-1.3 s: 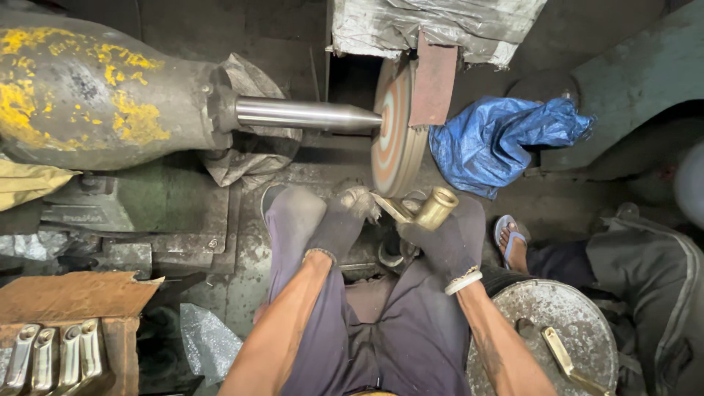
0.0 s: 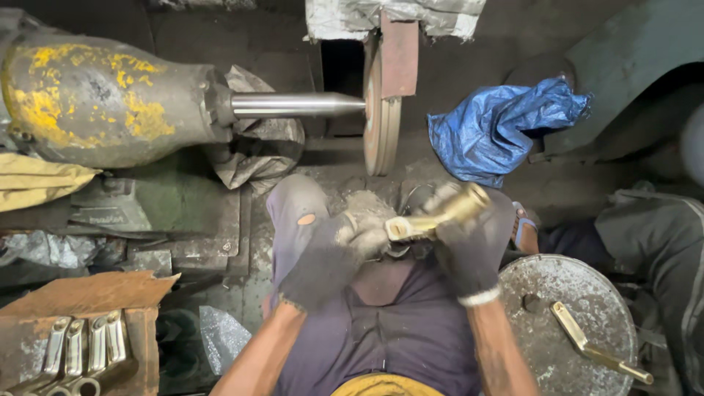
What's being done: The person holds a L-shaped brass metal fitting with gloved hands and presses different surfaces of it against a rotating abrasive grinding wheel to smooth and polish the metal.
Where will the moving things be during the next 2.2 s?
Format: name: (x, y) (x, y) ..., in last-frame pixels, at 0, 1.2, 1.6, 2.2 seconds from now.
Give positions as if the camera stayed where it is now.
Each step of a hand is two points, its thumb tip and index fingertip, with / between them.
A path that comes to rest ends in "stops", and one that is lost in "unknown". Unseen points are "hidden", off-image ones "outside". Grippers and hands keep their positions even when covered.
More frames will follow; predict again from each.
L-shaped brass fitting: (438, 218) (398, 180) (412, 210) (454, 259)
left hand: (380, 242)/(388, 230) (366, 179)/(366, 188) (364, 220)/(372, 222) (382, 261)/(406, 250)
right hand: (433, 231)/(435, 219) (401, 172)/(396, 173) (412, 224)/(410, 206) (446, 269)/(476, 241)

